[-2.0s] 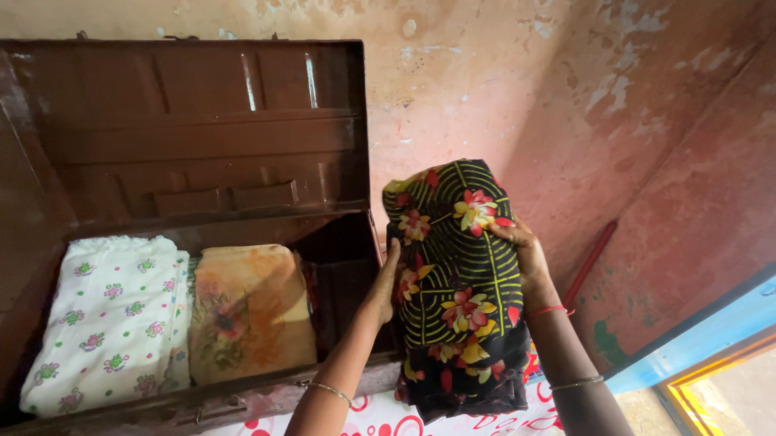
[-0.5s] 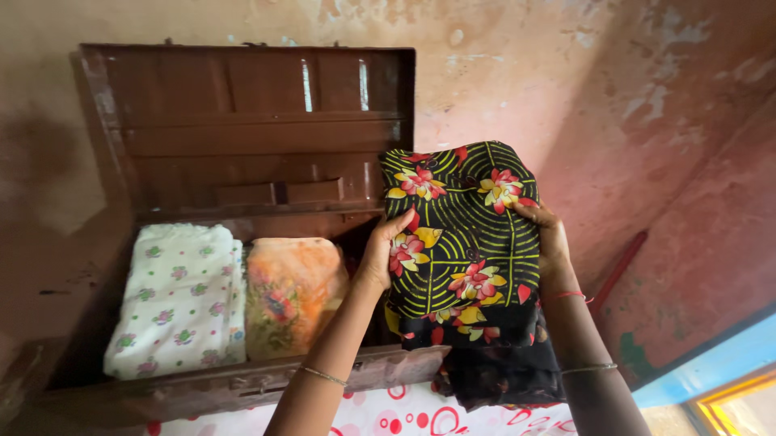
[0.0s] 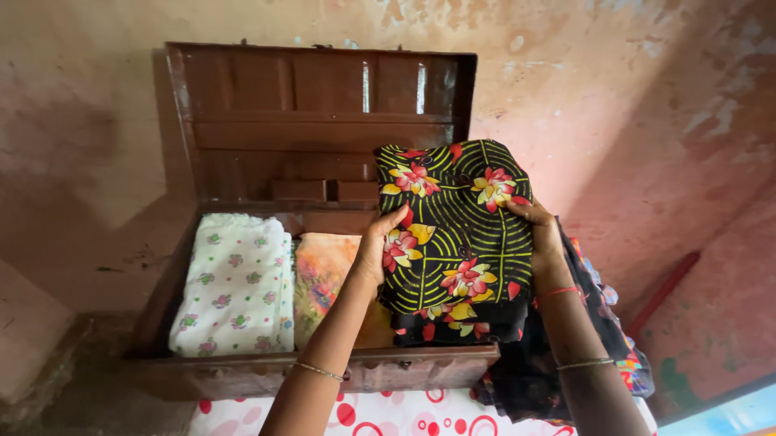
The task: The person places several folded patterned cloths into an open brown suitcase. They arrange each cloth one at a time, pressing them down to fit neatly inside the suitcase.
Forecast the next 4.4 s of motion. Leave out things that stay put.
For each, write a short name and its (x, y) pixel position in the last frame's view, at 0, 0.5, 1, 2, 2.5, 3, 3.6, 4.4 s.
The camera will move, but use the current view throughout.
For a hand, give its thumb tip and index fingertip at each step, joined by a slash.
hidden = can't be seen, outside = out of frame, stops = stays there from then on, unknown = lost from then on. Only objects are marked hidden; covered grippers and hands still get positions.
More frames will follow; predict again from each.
black cloth with yellow lines and red flowers: (455, 240) (378, 243) (337, 258) (329, 278) (330, 279) (337, 284) stops
left hand: (403, 210)/(417, 208) (335, 213)/(350, 208) (305, 238)/(319, 235) (307, 263)/(314, 260) (308, 258)/(312, 253) (313, 265)/(310, 255) (315, 275)/(303, 240) (322, 307)/(318, 252)
right hand: (510, 203)/(498, 186) (436, 207)/(429, 189) (391, 233)/(386, 215) (369, 257)/(365, 244) (367, 254)/(364, 243) (371, 261)/(367, 254) (371, 273)/(366, 269) (363, 290)/(361, 248)

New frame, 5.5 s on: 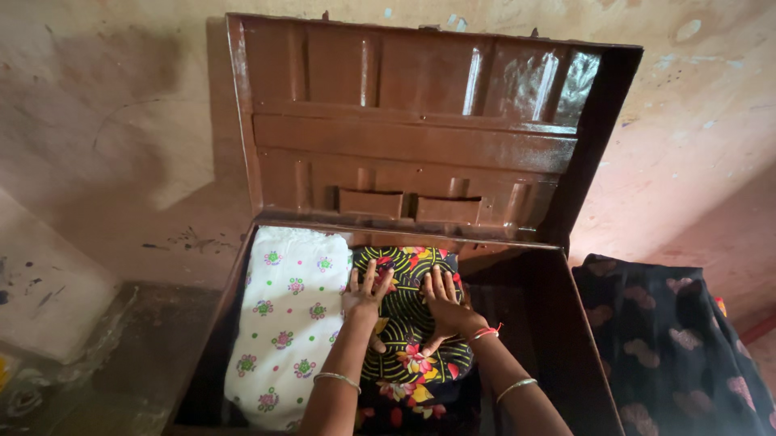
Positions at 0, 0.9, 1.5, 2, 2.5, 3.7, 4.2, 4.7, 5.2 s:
left hand: (369, 354)/(390, 269) (371, 349)/(390, 270) (379, 335)/(383, 277) (392, 319)/(373, 286) (393, 297)/(380, 273) (506, 308)/(485, 277) (567, 316)/(545, 283) (616, 327)/(596, 291) (655, 337)/(630, 307)
right hand: (428, 361)/(428, 273) (424, 359)/(427, 272) (434, 358)/(442, 285) (443, 323)/(462, 293) (454, 302)/(466, 278) (579, 315)/(587, 284) (642, 325)/(650, 294) (703, 337)/(713, 308) (748, 351)/(752, 326)

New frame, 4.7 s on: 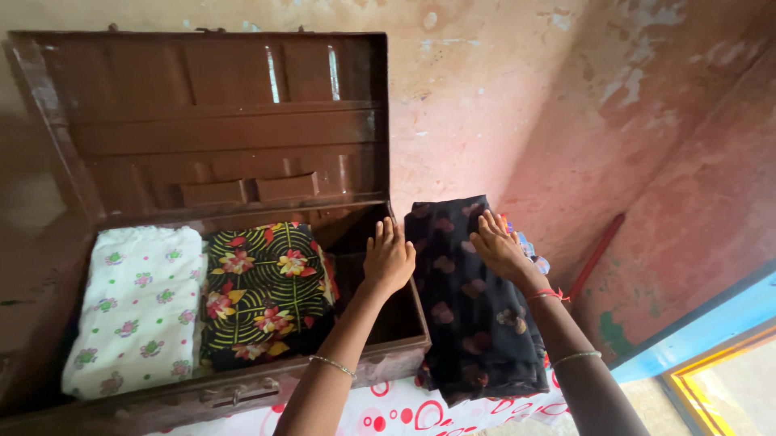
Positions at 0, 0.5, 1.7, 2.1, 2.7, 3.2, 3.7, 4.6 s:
black cloth with copper-pink motifs: (473, 299) (473, 299) (473, 299) (473, 299) (477, 293) (489, 294) (490, 296) (493, 290)
left hand: (410, 244)/(397, 223) (445, 248)/(430, 232) (480, 285)/(459, 252) (480, 285)/(459, 252) (472, 276)/(450, 250) (446, 264)/(423, 260) (442, 255)/(440, 260) (454, 268)/(452, 239)
right hand: (473, 238)/(482, 218) (508, 242)/(513, 226) (492, 262)/(512, 254) (487, 263)/(506, 255) (498, 257)/(497, 247) (521, 256)/(516, 249) (523, 259)/(516, 253) (519, 257)/(519, 230)

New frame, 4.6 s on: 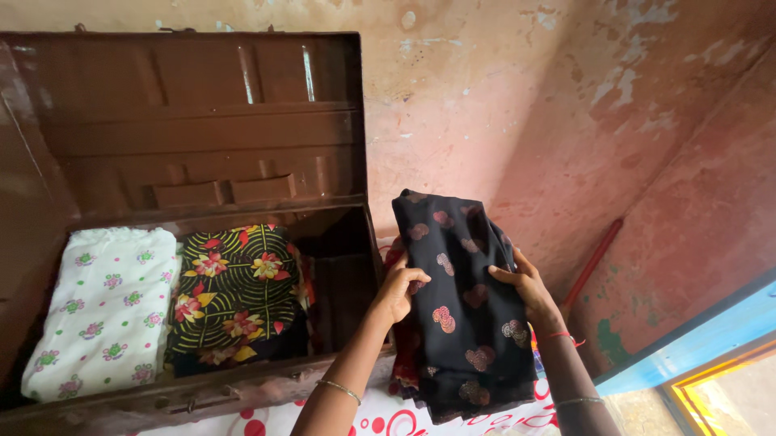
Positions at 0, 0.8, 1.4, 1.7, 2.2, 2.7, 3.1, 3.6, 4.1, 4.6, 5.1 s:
black cloth with copper-pink motifs: (466, 303) (446, 295) (386, 286) (346, 283) (276, 282) (224, 285) (179, 288) (175, 290) (187, 294) (203, 294) (227, 293)
left hand: (425, 279)/(426, 248) (401, 268)/(401, 234) (335, 263)/(339, 225) (297, 261)/(304, 225) (232, 261)/(242, 228) (184, 262)/(193, 230) (142, 264)/(154, 230) (135, 266)/(147, 233) (156, 259)/(168, 245) (180, 272)/(186, 253) (206, 296)/(209, 271)
right hand: (491, 269)/(495, 241) (482, 254)/(483, 222) (423, 240)/(426, 210) (386, 236)/(388, 203) (319, 233)/(324, 199) (272, 232)/(280, 196) (231, 233)/(241, 197) (224, 239)/(233, 210) (228, 259)/(238, 225) (247, 278)/(256, 253) (277, 302)/(281, 291)

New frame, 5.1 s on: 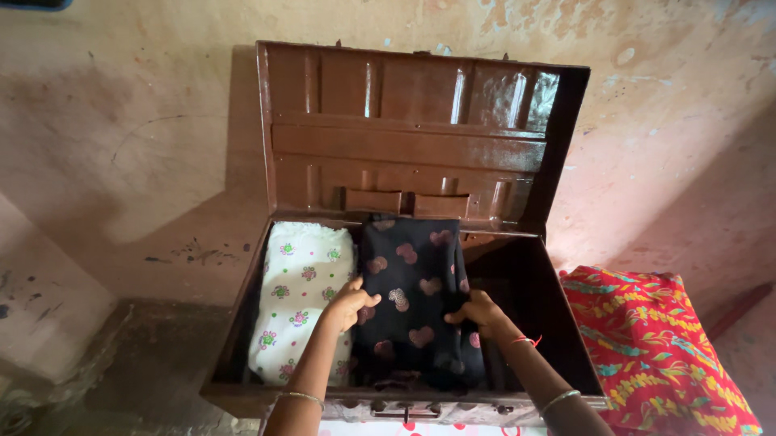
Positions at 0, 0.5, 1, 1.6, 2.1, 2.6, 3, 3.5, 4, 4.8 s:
left hand: (380, 299)/(374, 273) (379, 303)/(364, 283) (389, 274)/(380, 237) (400, 308)/(400, 243) (397, 310)/(395, 246) (397, 305)/(387, 251) (398, 320)/(384, 268) (387, 375)/(392, 296) (393, 358)/(396, 300) (389, 351)/(390, 326)
right hand: (449, 318)/(448, 306) (450, 323)/(446, 312) (444, 267)/(454, 233) (419, 287)/(418, 249) (416, 292)/(415, 251) (416, 288)/(418, 252) (421, 307)/(424, 271) (429, 371)/(409, 300) (419, 356)/(401, 299) (433, 355)/(423, 347)

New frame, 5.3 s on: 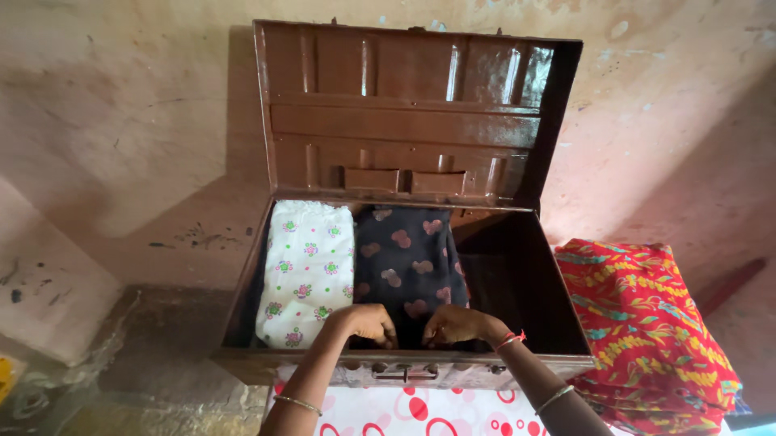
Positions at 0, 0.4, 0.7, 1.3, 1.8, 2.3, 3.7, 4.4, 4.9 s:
left hand: (384, 348)/(394, 345) (379, 337)/(396, 342) (389, 342)/(398, 339) (404, 272)/(397, 251) (421, 267)/(407, 241) (457, 271)/(442, 245) (571, 293)/(554, 265) (625, 300)/(607, 277) (621, 301)/(596, 280)
right hand: (435, 343)/(426, 343) (439, 347)/(429, 352) (433, 348)/(433, 341) (453, 285)/(459, 264) (463, 284)/(477, 266) (500, 287)/(510, 266) (643, 310)/(648, 286) (698, 337)/(706, 320) (712, 327)/(710, 311)

